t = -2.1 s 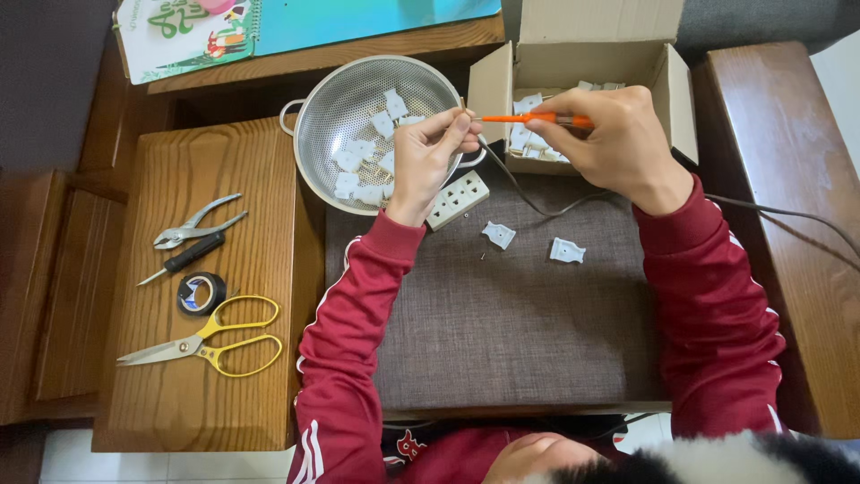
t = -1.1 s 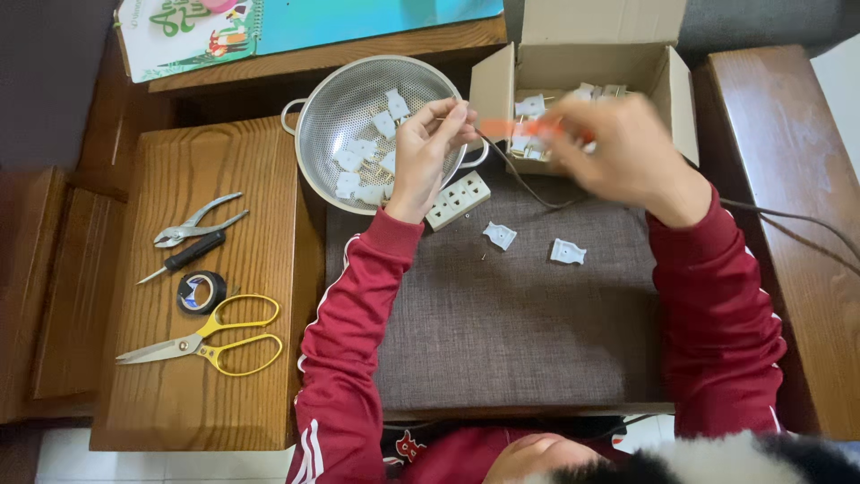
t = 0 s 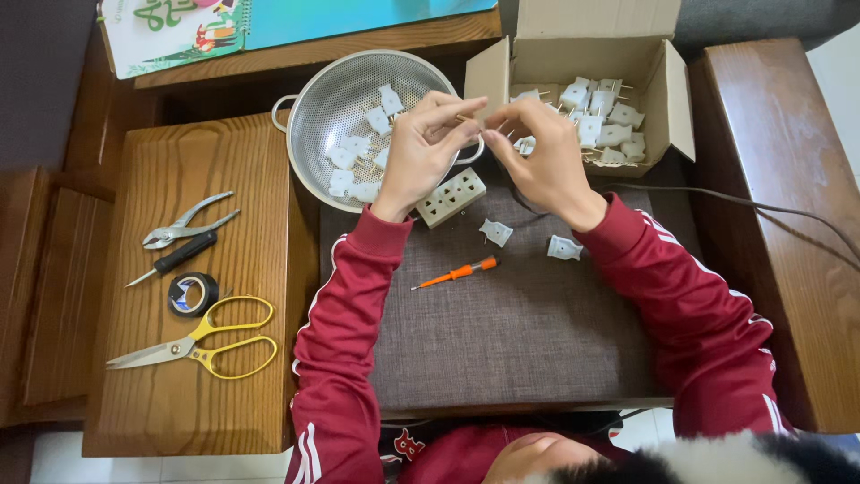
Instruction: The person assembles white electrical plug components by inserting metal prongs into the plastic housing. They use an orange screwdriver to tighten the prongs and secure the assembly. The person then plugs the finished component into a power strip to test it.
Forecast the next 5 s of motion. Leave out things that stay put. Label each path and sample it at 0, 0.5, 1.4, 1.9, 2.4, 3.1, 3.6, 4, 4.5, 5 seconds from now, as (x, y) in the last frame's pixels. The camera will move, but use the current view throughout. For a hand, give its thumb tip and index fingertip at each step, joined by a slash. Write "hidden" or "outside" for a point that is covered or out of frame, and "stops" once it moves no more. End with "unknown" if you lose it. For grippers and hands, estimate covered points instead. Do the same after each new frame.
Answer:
black power cord with metal prongs: (540, 212) (540, 217) (544, 219) (549, 217) (561, 203) (563, 206) (551, 214) stops
white plug housing half: (564, 249) (564, 249) (564, 249) (564, 249) (564, 249) (561, 262) (499, 144) (495, 135) stops
left hand: (478, 125)/(485, 100) (475, 122)/(478, 102) (475, 119)/(475, 105) (488, 124)/(483, 100) (532, 216)/(535, 219) (546, 268)/(549, 250) (501, 148)/(504, 116) (491, 127)/(493, 115) (491, 124)/(488, 101) (489, 129)/(488, 106)
right hand: (484, 132)/(491, 126) (484, 141)/(484, 135) (485, 138)/(483, 134) (487, 132)/(491, 131) (540, 80)/(541, 77) (533, 81)/(537, 86) (509, 107)/(512, 102) (496, 124)/(502, 122) (503, 121)/(496, 109) (503, 119)/(498, 116)

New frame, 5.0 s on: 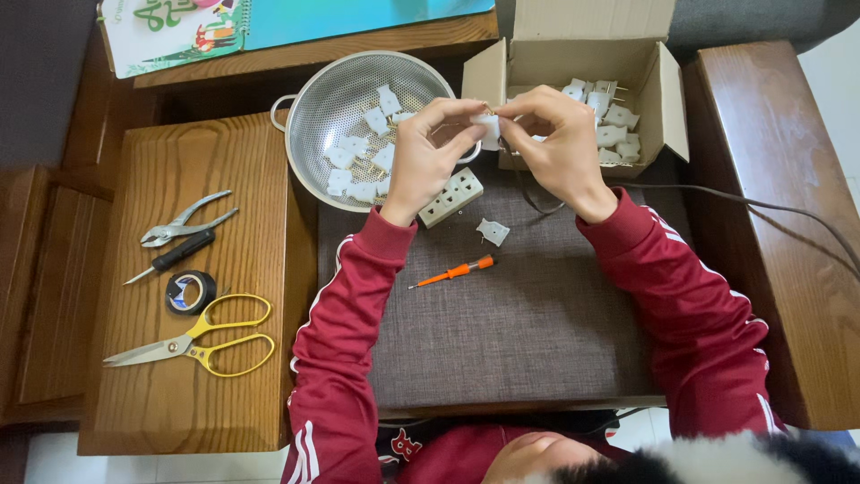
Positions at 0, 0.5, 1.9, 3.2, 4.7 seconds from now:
white plug housing half: (489, 130) (487, 127) (496, 122) (485, 112) (488, 116)

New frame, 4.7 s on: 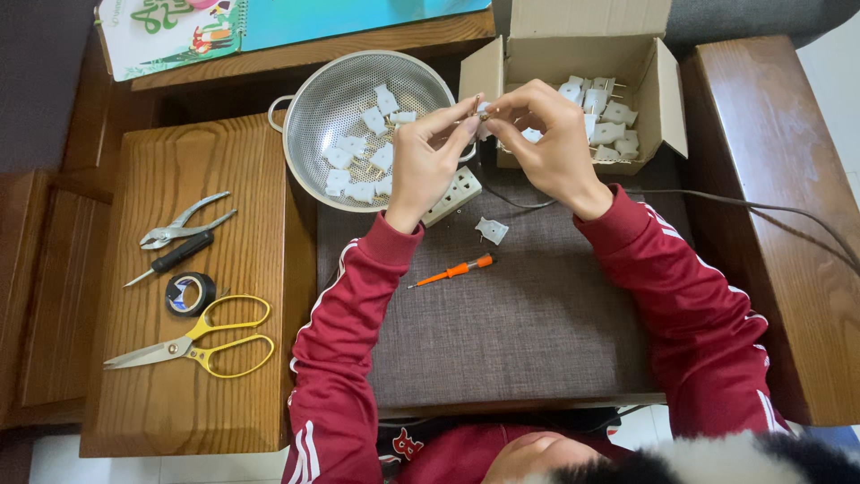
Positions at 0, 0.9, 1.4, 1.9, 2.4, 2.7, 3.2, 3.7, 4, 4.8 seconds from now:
black power cord with metal prongs: (532, 207) (531, 211) (530, 215) (529, 216) (528, 220) (527, 220) (524, 204) (612, 178) (635, 175) (626, 174)
white plug housing half: (484, 114) (490, 121) (489, 126) (484, 134) (474, 143) (472, 142) (466, 130) (473, 122) stops
left hand: (476, 121)/(480, 97) (480, 125)/(489, 106) (484, 128)/(488, 112) (486, 123)/(483, 107) (479, 124)/(472, 119) (473, 125)/(472, 124) (466, 113)/(467, 108) (468, 114)/(468, 103) (470, 114)/(473, 104) (470, 112)/(466, 101)
right hand: (487, 120)/(490, 112) (493, 113)/(491, 107) (493, 113)/(489, 113) (489, 119)/(483, 108) (480, 130)/(474, 114) (476, 134)/(482, 117) (467, 145)/(467, 139) (469, 137)/(472, 136) (474, 138)/(479, 134) (477, 131)/(483, 125)

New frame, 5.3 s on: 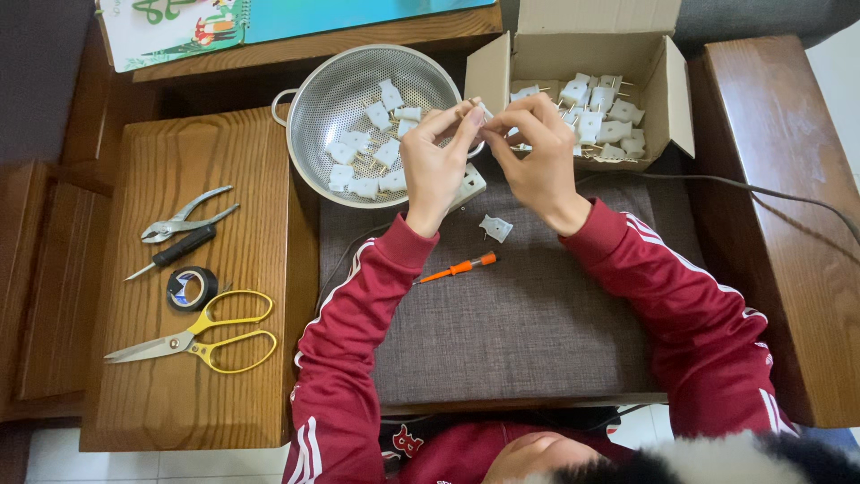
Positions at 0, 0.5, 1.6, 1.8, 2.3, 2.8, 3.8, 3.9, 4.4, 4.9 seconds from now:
black power cord with metal prongs: (632, 173) (632, 173) (641, 174) (641, 175) (536, 200) (539, 200) (545, 213) stops
white plug housing half: (480, 113) (481, 116) (485, 116) (487, 119) (491, 138) (489, 138) (488, 140) (488, 139) stops
left hand: (478, 112)/(474, 96) (478, 110)/(473, 97) (486, 110)/(478, 94) (488, 115)/(481, 96) (493, 121)/(485, 104) (492, 120)/(482, 106) (488, 119)/(487, 116) stops
right hand: (487, 127)/(490, 121) (478, 135)/(484, 129) (485, 125)/(481, 120) (485, 121)/(484, 119) (497, 113)/(492, 106) (500, 113)/(490, 106) (492, 124)/(499, 121) (492, 121)/(501, 118) (497, 112)/(508, 112) (496, 114)/(500, 112)

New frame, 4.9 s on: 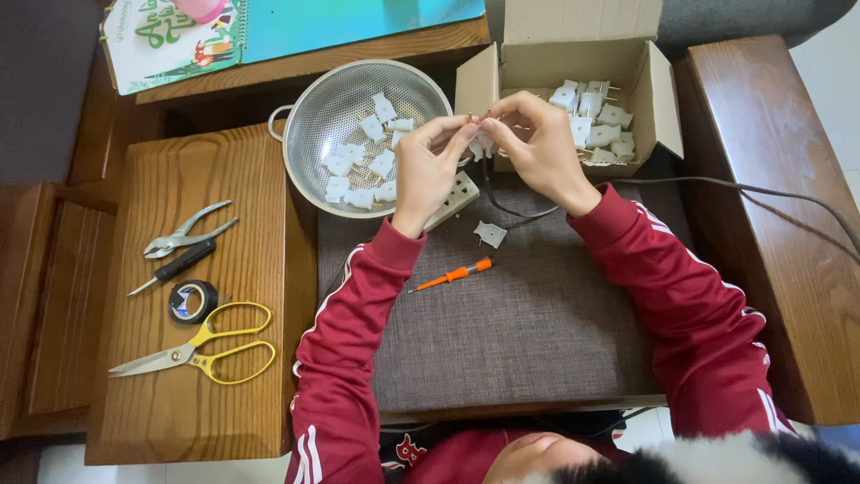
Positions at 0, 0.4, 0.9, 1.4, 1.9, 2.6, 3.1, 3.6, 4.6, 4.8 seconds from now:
black power cord with metal prongs: (535, 215) (535, 217) (535, 218) (536, 218) (534, 219) (536, 215) (533, 214) (531, 236) (460, 182) (527, 265)
white plug housing half: (481, 142) (481, 144) (479, 144) (480, 143) (480, 143) (476, 122) (481, 113) (488, 118) hidden hidden
left hand: (476, 130)/(476, 120) (478, 130)/(478, 120) (472, 126)/(473, 121) (476, 127)/(474, 126) (477, 128)/(468, 118) (458, 113)/(474, 107) (490, 141)/(460, 95) (489, 156)/(461, 91) (444, 145)/(438, 126) (431, 143)/(431, 133)
right hand: (483, 122)/(486, 120) (482, 121)/(493, 125) (481, 123)/(490, 124) (482, 121)/(493, 123) (480, 122)/(494, 127) (479, 129)/(482, 105) (486, 118)/(485, 93) (505, 123)/(494, 90) (459, 187)/(450, 187) (455, 195)/(446, 211)

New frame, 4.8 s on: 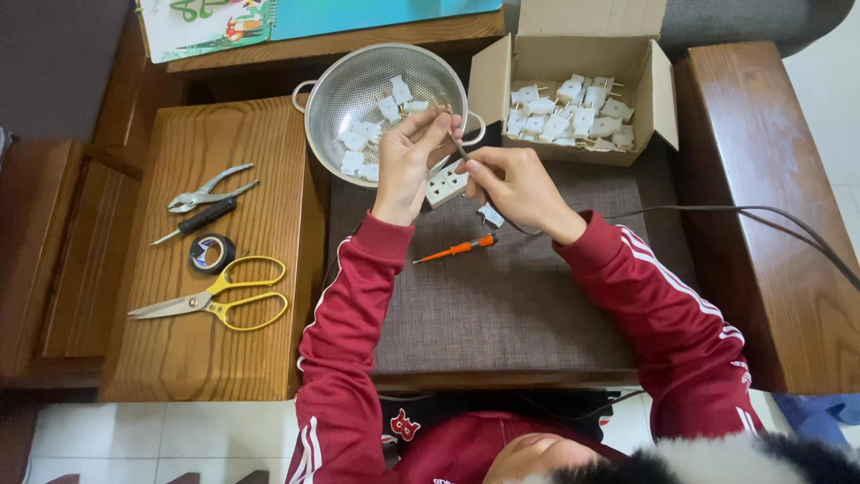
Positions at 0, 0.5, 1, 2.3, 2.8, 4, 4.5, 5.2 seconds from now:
black power cord with metal prongs: (529, 233) (531, 233) (533, 226) (525, 185) (525, 189) stops
left hand: (448, 115)/(448, 107) (459, 125)/(455, 112) (466, 111)/(463, 103) (475, 89)/(470, 77) stops
right hand: (467, 163)/(458, 179) (475, 171)/(466, 174) (478, 164)/(472, 161) (472, 112)/(472, 97) (477, 112)/(479, 97) (478, 114)/(482, 93) (482, 111)/(483, 95) (481, 105)/(480, 100)

